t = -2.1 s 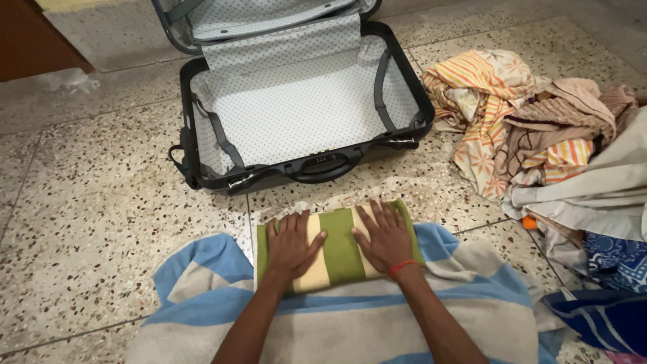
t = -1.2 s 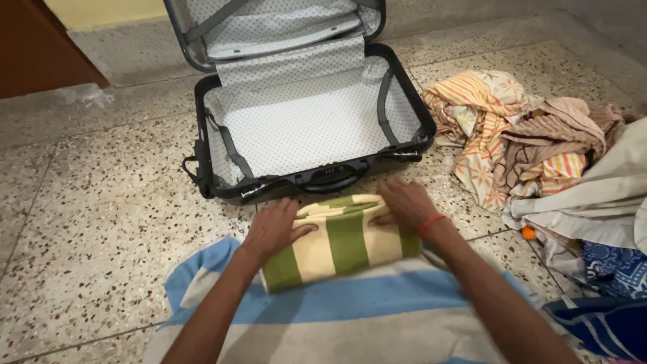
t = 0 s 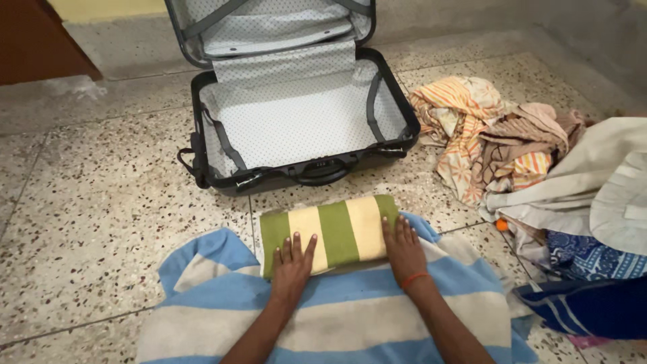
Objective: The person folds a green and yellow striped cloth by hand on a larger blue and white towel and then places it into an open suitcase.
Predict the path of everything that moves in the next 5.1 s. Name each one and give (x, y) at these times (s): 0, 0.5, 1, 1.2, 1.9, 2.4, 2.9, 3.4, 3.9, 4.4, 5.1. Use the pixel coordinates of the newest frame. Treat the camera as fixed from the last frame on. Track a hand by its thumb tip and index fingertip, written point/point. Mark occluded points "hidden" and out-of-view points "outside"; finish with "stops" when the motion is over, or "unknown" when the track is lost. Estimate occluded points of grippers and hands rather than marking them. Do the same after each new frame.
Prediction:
left hand: (300, 259)/(313, 235) (300, 261)/(317, 238) (311, 263)/(318, 246) (305, 264)/(313, 254) (305, 274)/(311, 270) (332, 254)/(315, 262) (316, 240)/(301, 259) (334, 226)/(331, 208) (324, 228)/(298, 208) (316, 227)/(292, 207) (320, 234)/(315, 211)
right hand: (395, 242)/(387, 218) (355, 260)/(333, 249) (373, 257)/(361, 250) (374, 254)/(364, 252) (389, 244)/(386, 243) (375, 235)/(369, 226) (354, 244)/(376, 210) (354, 244)/(377, 208) (352, 243)/(378, 207) (330, 254)/(344, 216) (338, 251)/(341, 218)

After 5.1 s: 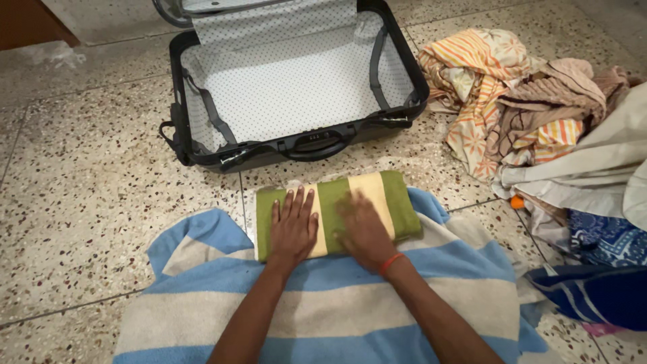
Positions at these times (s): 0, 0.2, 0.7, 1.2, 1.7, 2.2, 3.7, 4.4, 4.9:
left hand: (316, 215)/(310, 191) (316, 215)/(312, 191) (317, 214)/(308, 191) (337, 217)/(333, 186) (337, 216)/(328, 184) (286, 195)/(251, 191) (258, 196)/(247, 204) (272, 213)/(240, 188) (277, 237)/(271, 223)
right hand: (334, 235)/(337, 199) (328, 243)/(339, 197) (338, 232)/(339, 204) (337, 233)/(337, 201) (343, 220)/(336, 197) (373, 196)/(400, 175) (384, 178)/(403, 171) (386, 186)/(389, 179) (383, 208)/(387, 195)

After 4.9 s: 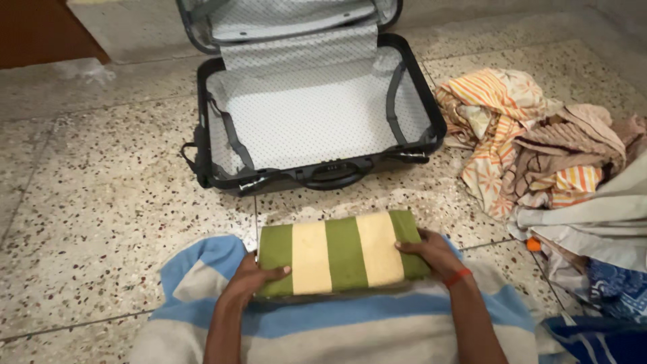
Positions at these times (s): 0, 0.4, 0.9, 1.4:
green and yellow striped cloth: (343, 254) (339, 242) (332, 240) (325, 237)
left hand: (290, 270)/(283, 254) (281, 253)/(270, 238) (252, 172)/(251, 167) (251, 164)/(243, 166)
right hand: (398, 245)/(402, 232) (395, 232)/(395, 217) (386, 229)/(396, 222) (370, 229)/(378, 223)

